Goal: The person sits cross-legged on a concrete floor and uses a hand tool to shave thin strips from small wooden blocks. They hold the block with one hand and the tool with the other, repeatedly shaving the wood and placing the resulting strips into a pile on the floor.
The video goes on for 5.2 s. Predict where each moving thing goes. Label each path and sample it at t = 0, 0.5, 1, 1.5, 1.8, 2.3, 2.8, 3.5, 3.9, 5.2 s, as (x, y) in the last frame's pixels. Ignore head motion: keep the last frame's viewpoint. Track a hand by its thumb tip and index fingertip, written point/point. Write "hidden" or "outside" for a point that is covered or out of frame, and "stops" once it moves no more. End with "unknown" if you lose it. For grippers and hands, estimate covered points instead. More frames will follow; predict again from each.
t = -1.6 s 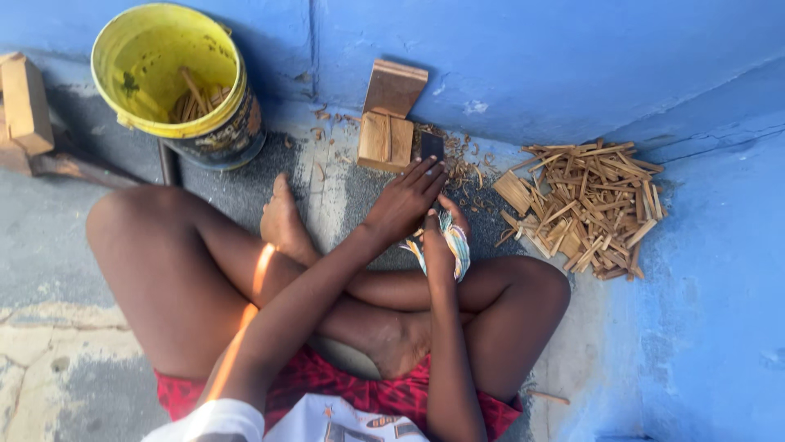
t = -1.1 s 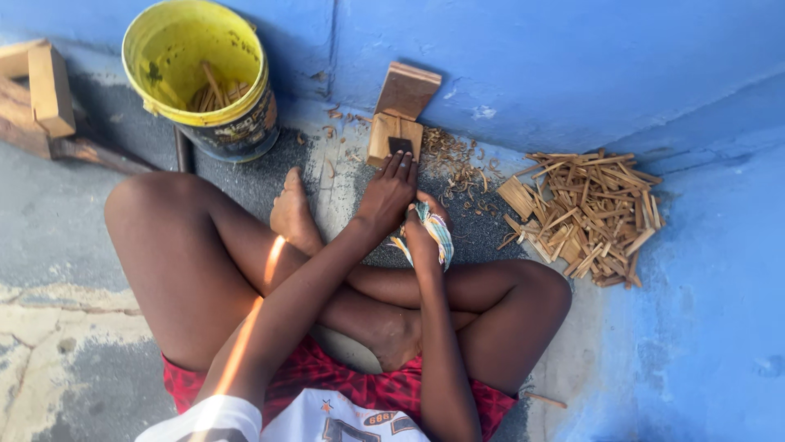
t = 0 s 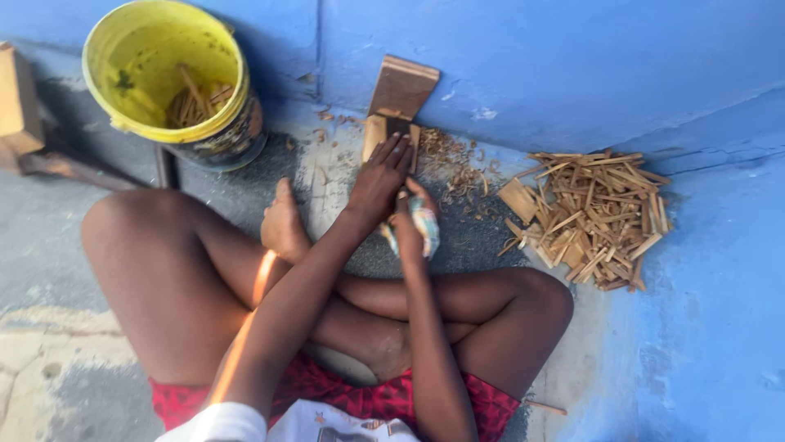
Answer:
wide flat-bladed chisel: (404, 169) (446, 197) (488, 202) (480, 194) (463, 197) (446, 190) (465, 186) (492, 192) (483, 188) (464, 210)
thin wooden stick: hidden hidden (441, 143) (460, 142) (451, 121) (428, 106) (455, 112) (453, 215) (456, 218) (392, 149)
left hand: (389, 189)/(408, 142) (399, 175)/(402, 138) (442, 166)/(443, 156) (452, 173)/(455, 147) (438, 148)/(447, 135) (417, 135)/(428, 121) (441, 154)/(457, 132) (430, 236)/(440, 230) (396, 245)/(399, 236) (387, 160)/(383, 160)
right hand: (401, 199)/(407, 186) (452, 212)/(450, 198) (489, 219)/(492, 203) (482, 208)/(485, 192) (471, 217)/(468, 187) (455, 230)/(453, 189) (478, 232)/(479, 190) (480, 218)/(472, 206) (452, 216)/(446, 218) (436, 217)/(442, 205)

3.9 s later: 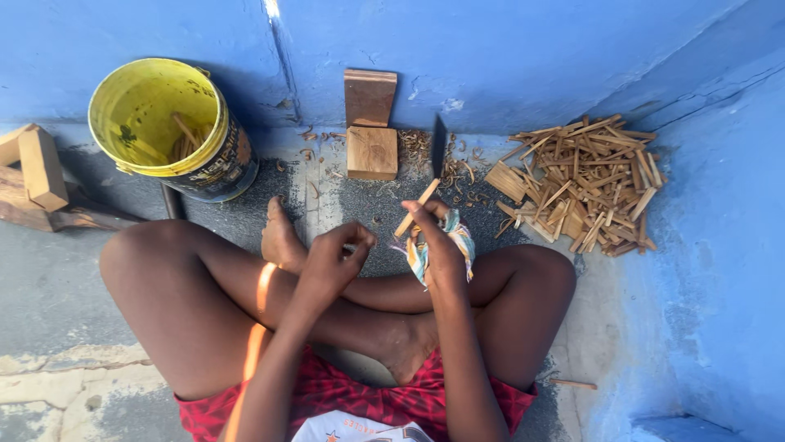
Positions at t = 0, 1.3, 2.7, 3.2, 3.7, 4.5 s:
wide flat-bladed chisel: (438, 176) (433, 203) (416, 203) (399, 208) (386, 211) (380, 213)
thin wooden stick: (417, 207) (360, 158) (362, 151) stops
left hand: (367, 244)/(370, 236) (357, 170)/(354, 171) (359, 178)/(361, 152) (365, 179)/(359, 145) (368, 179)/(341, 135) (357, 201)/(363, 166)
right hand: (413, 206)/(409, 210) (408, 214)/(412, 201) (405, 229)/(417, 199) (396, 232)/(398, 206) (386, 238)/(385, 212) (377, 236)/(376, 214)

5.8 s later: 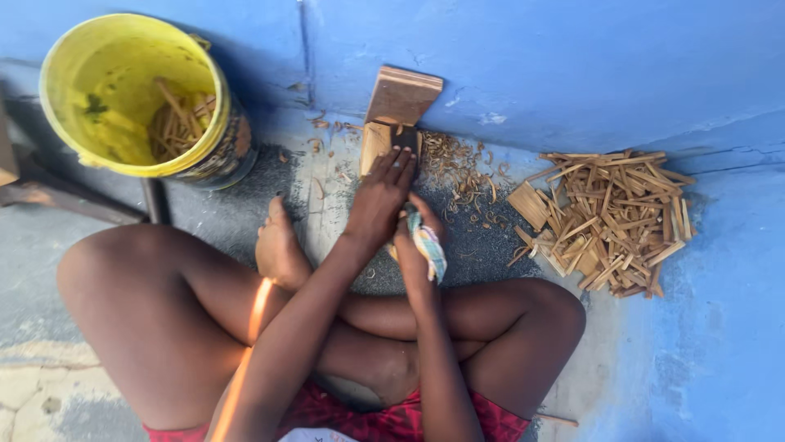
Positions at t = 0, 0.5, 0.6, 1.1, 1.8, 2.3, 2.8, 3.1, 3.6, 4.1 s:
wide flat-bladed chisel: (408, 178) (433, 209) (415, 208) (404, 194) (406, 168) (460, 203) (422, 218) (416, 221) (412, 219) (412, 176)
left hand: (394, 207)/(409, 157) (425, 231)/(437, 186) (411, 229)/(419, 181) (400, 216)/(406, 165) (396, 190)/(410, 142) (387, 174)/(395, 143) (391, 175)/(390, 150) (387, 172)/(365, 123) (392, 169)/(364, 125) (397, 172)/(365, 128)
right hand: (405, 215)/(408, 198) (427, 237)/(434, 217) (415, 239)/(420, 218) (405, 224)/(408, 206) (400, 200)/(407, 181) (460, 222)/(466, 204) (425, 236)/(424, 214) (421, 240)/(417, 219) (413, 239)/(411, 219) (411, 200)/(408, 178)

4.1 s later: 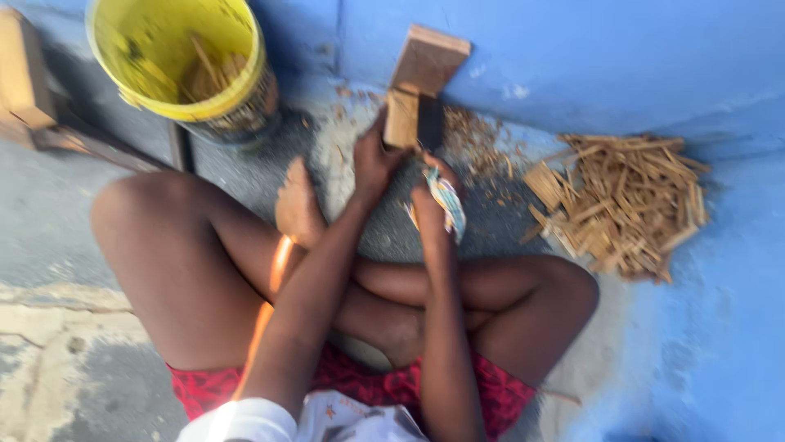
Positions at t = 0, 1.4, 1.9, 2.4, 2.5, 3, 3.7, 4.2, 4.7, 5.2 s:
wide flat-bladed chisel: (429, 152) (423, 181) (421, 175) (417, 188) (418, 165) (431, 197) (426, 167) (426, 181) (423, 154) (425, 169)
left hand: (414, 149)/(385, 102) (405, 148)/(385, 106) (404, 146)/(382, 103) (404, 150)/(380, 109) (405, 159)/(379, 118) (411, 152)/(384, 107) stops
right hand: (426, 176)/(425, 154) (421, 213)/(417, 187) (422, 208)/(418, 185) (415, 213)/(414, 177) (415, 204)/(413, 177) (431, 216)/(429, 196) (426, 197)/(427, 174) (430, 207)/(424, 184) (420, 169)/(422, 149) (423, 186)/(422, 163)

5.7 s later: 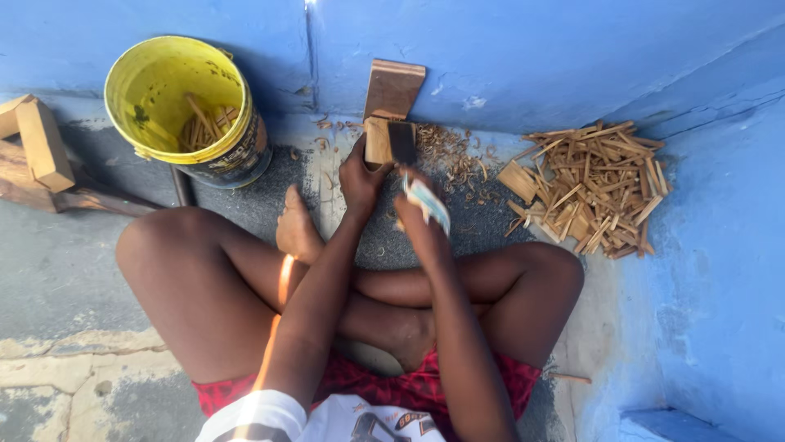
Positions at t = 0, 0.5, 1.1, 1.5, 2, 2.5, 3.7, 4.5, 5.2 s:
wide flat-bladed chisel: (405, 171) (409, 179) (400, 186) (399, 184) (401, 181) (409, 189) (403, 179) (452, 180) (419, 196)
left hand: (394, 164)/(367, 134) (394, 165)/(369, 132) (389, 163)/(364, 135) (390, 158)/(369, 129) (390, 154)/(370, 131) (396, 161)/(369, 133) (399, 186)/(402, 154) (389, 164)/(389, 146) (390, 161)/(385, 149)
right hand: (404, 193)/(406, 171) (414, 197)/(413, 177) (400, 209)/(401, 186) (398, 207)/(402, 186) (401, 205)/(400, 184) (406, 210)/(408, 184) (394, 206)/(408, 179) (446, 198)/(449, 177) (419, 214)/(415, 195)

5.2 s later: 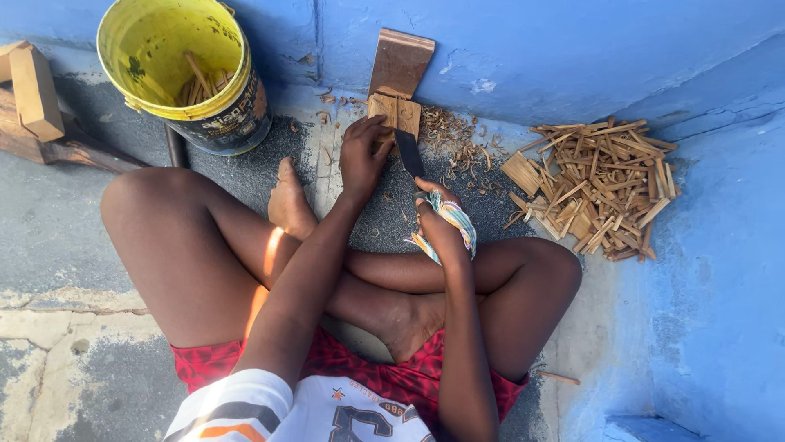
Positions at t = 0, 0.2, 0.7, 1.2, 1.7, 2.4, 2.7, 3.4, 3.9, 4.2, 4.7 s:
wide flat-bladed chisel: (418, 182) (416, 184) (412, 183) (398, 176) (389, 178) (416, 186) (409, 180) (434, 169) (476, 169) (480, 169) (475, 185)
thin wooden stick: (396, 117) (398, 117) (396, 118) (396, 118) (396, 118) (396, 118) (396, 118) (396, 118) (403, 90) (432, 79) (398, 54)
left hand: (391, 144)/(387, 131) (391, 148)/(385, 126) (390, 151)/(375, 107) (388, 141)/(363, 102) (382, 148)/(365, 113) (393, 146)/(363, 104) (390, 150)/(366, 103) (395, 143)/(383, 112) (381, 127)/(377, 119) (396, 123)/(386, 108) (374, 107)/(378, 77)
right hand: (417, 200)/(414, 180) (415, 204)/(413, 183) (412, 199)/(409, 183) (394, 196)/(399, 171) (387, 204)/(387, 177) (417, 213)/(415, 188) (409, 204)/(407, 182) (427, 183)/(431, 166) (470, 184)/(474, 167) (476, 184)/(480, 166) (488, 237)/(487, 196)

